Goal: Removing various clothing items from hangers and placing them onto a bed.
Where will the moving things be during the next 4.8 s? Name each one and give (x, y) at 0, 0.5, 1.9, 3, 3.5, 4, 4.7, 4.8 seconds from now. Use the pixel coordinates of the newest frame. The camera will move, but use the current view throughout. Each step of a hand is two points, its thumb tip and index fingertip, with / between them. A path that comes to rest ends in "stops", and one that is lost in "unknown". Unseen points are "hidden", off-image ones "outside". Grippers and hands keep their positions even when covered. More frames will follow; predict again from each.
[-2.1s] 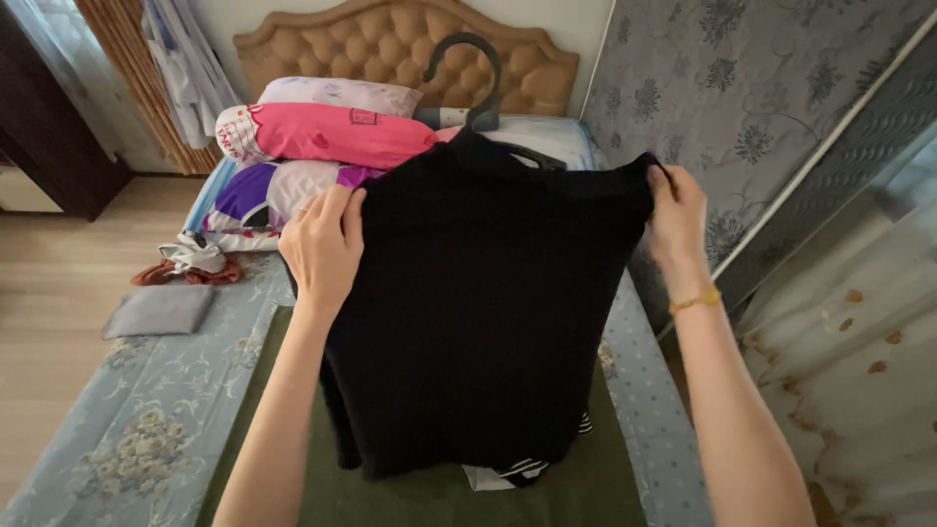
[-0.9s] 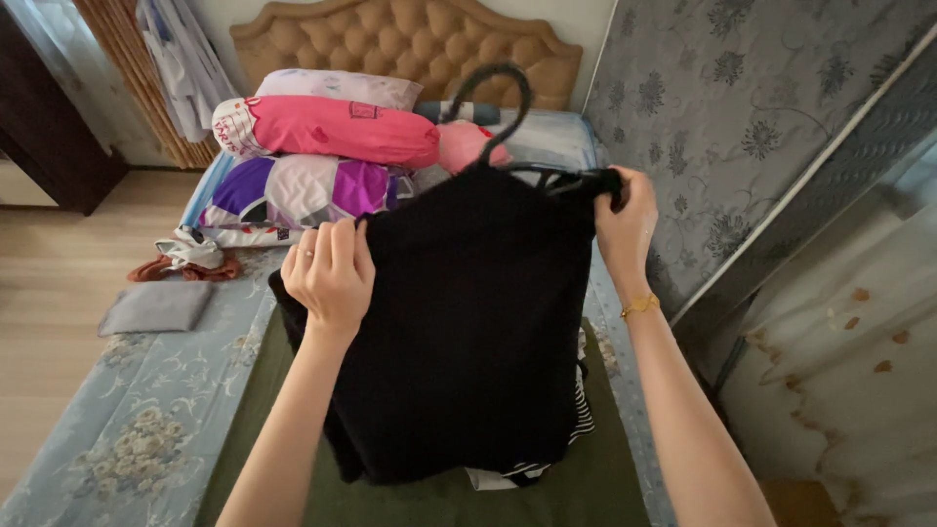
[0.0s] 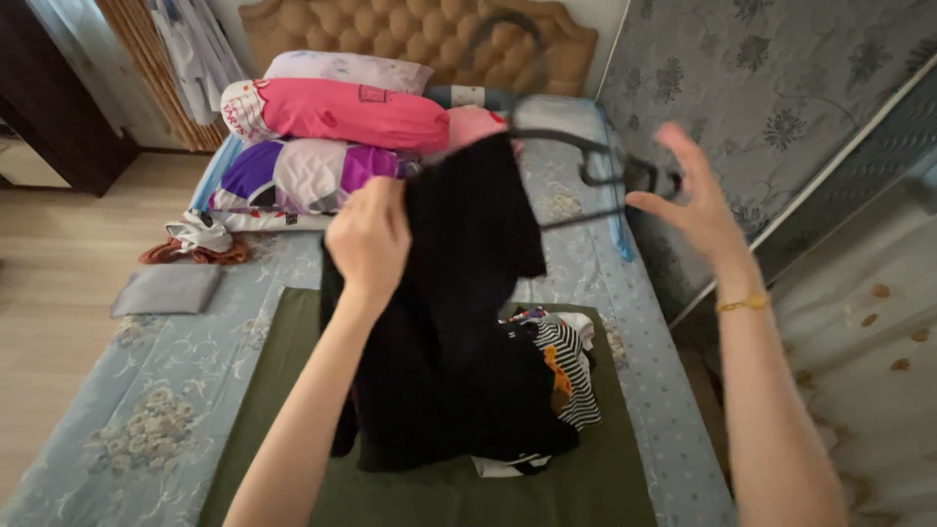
black top: (447, 315) (444, 336) (560, 451) hidden hidden hidden hidden hidden
black plastic hanger: (534, 161) (654, 277) (565, 224) hidden hidden hidden hidden hidden
left hand: (395, 187)/(391, 196) (390, 178)/(396, 197) (349, 238)/(395, 245) unknown
right hand: (622, 200)/(656, 139) (708, 278)/(726, 271) (657, 222)/(646, 232) outside unknown

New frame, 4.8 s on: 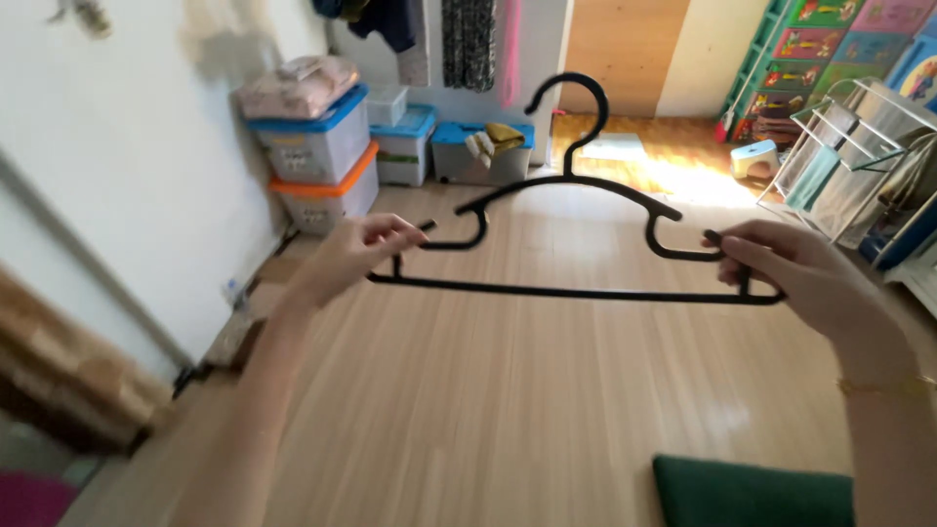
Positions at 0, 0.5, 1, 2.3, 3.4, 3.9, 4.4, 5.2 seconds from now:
black plastic hanger: (568, 220) (485, 34) outside outside outside outside outside hidden
beige and green child's T-shirt with orange pocket: hidden hidden outside outside outside outside outside (644, 24)
left hand: (422, 233)/(419, 252) (383, 105)/(381, 108) (393, 38)/(391, 41) outside outside outside outside/(512, 3) outside/(591, 8)
right hand: (728, 240)/(711, 248) (604, 107)/(594, 118) (571, 55)/(568, 70) outside outside outside outside outside

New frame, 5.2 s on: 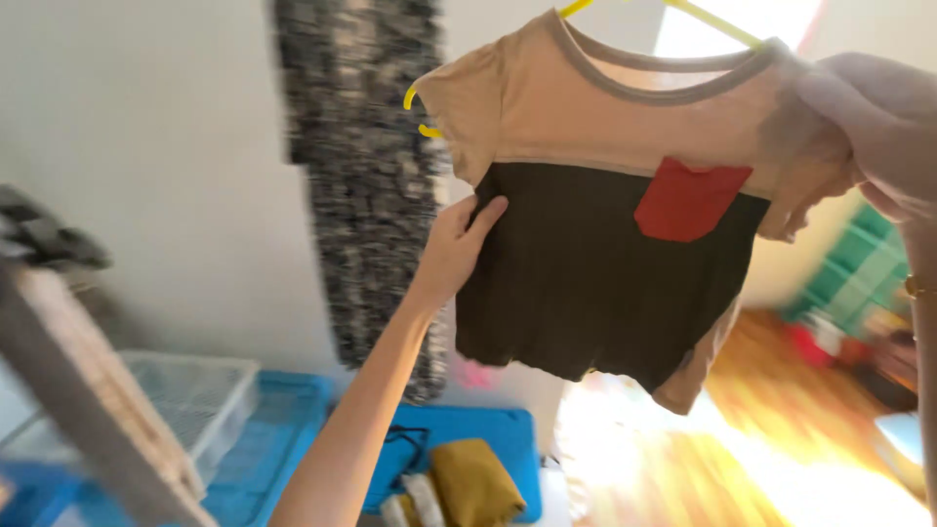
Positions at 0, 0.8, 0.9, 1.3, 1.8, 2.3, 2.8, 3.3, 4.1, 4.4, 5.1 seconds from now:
left hand: (500, 198)/(481, 213) outside outside unknown

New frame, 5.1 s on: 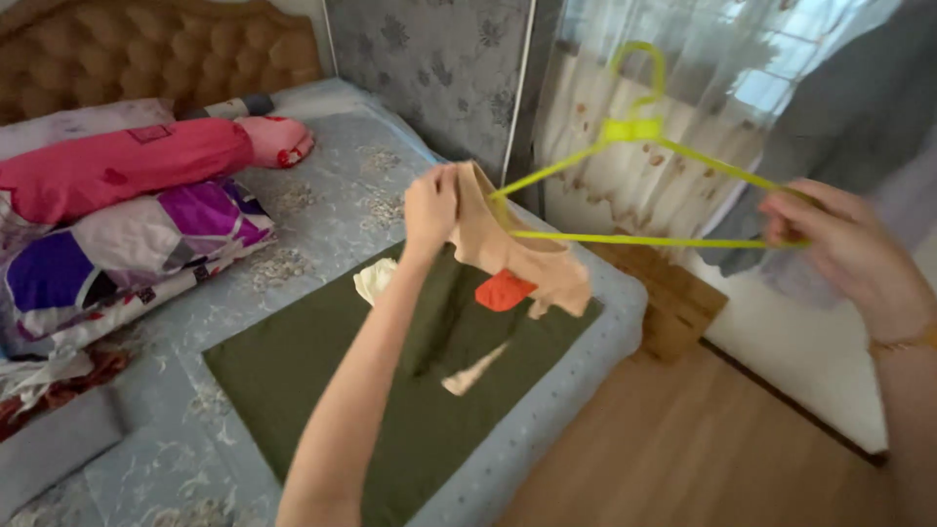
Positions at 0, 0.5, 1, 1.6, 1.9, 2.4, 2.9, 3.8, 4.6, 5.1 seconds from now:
beige and green child's T-shirt with orange pocket: (490, 285) (518, 207) (529, 240) (529, 240) (529, 240) hidden hidden hidden hidden hidden
yellow plastic hanger: (637, 173) (674, 125) (606, 138) (451, 131) (279, 177) outside hidden hidden hidden hidden
left hand: (450, 174)/(459, 181) (491, 168)/(489, 188) (435, 220)/(416, 231) (337, 184)/(354, 195) (148, 367)/(146, 362) unknown
right hand: (775, 197)/(764, 211) (757, 140)/(758, 159) (685, 139)/(693, 151) (554, 116)/(553, 129) (404, 122)/(406, 142) outside unknown

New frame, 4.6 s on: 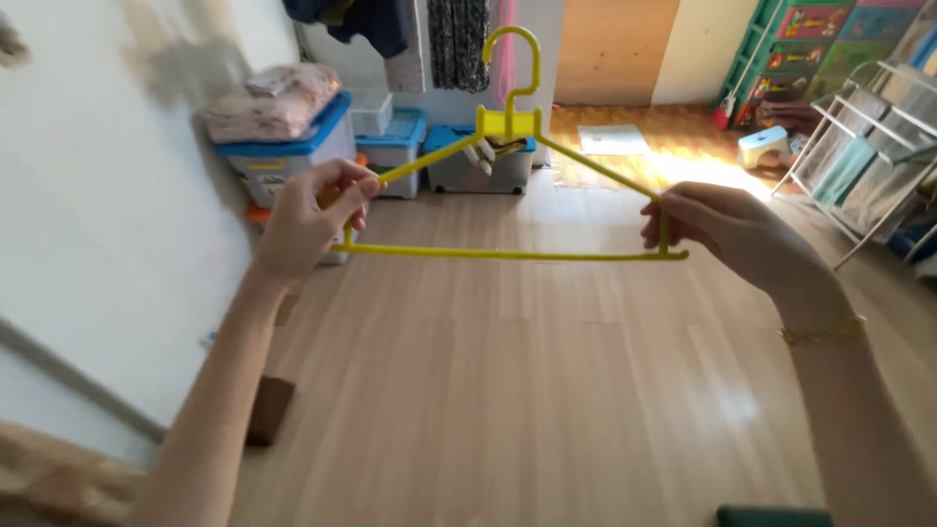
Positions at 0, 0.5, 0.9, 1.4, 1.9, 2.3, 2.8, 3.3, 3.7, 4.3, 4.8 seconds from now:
yellow plastic hanger: (509, 176) (482, 72) (474, 26) outside outside outside outside outside stops
blue underwear on black hanger: (310, 9) (310, 9) (310, 9) (310, 9) (310, 9) (310, 9) (310, 9) (310, 9) outside outside outside
olive underwear on black hanger: hidden outside outside outside outside outside outside outside (312, 5) (253, 2) (241, 5)
left hand: (375, 185)/(376, 194) (384, 85)/(385, 95) (377, 31)/(382, 40) (373, 26)/(360, 14) (360, 29)/(362, 33) (368, 19)/(374, 26) (372, 19)/(375, 27) outside outside outside outside
right hand: (663, 202)/(644, 228) (587, 95)/(579, 113) (571, 49)/(567, 59) (539, 6)/(534, 17) outside outside outside outside outside/(307, 4) outside outside

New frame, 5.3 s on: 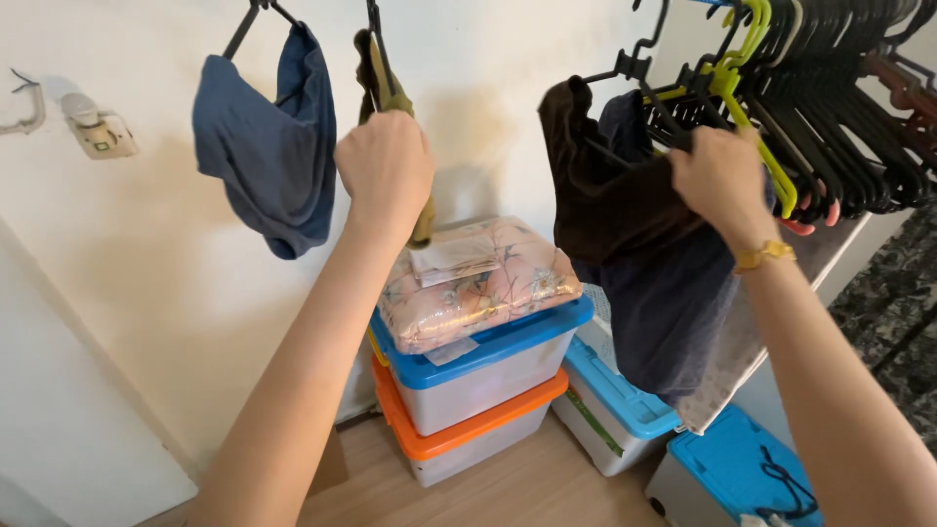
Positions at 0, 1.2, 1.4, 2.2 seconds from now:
olive underwear on black hanger: (392, 124) (374, 153) (358, 150) (431, 164)
dark brown underwear on black hanger: (622, 183) (430, 164) (430, 164) (506, 174)
navy garment on black hanger: (666, 285) (666, 285) (656, 254) (665, 254)
left hand: (412, 129)/(400, 150) (342, 125)/(343, 103) (326, 121)/(326, 96) (496, 145)/(515, 131)
right hand: (667, 149)/(692, 162) (550, 101)/(576, 90) (703, 115)/(716, 114) (674, 150)/(689, 162)

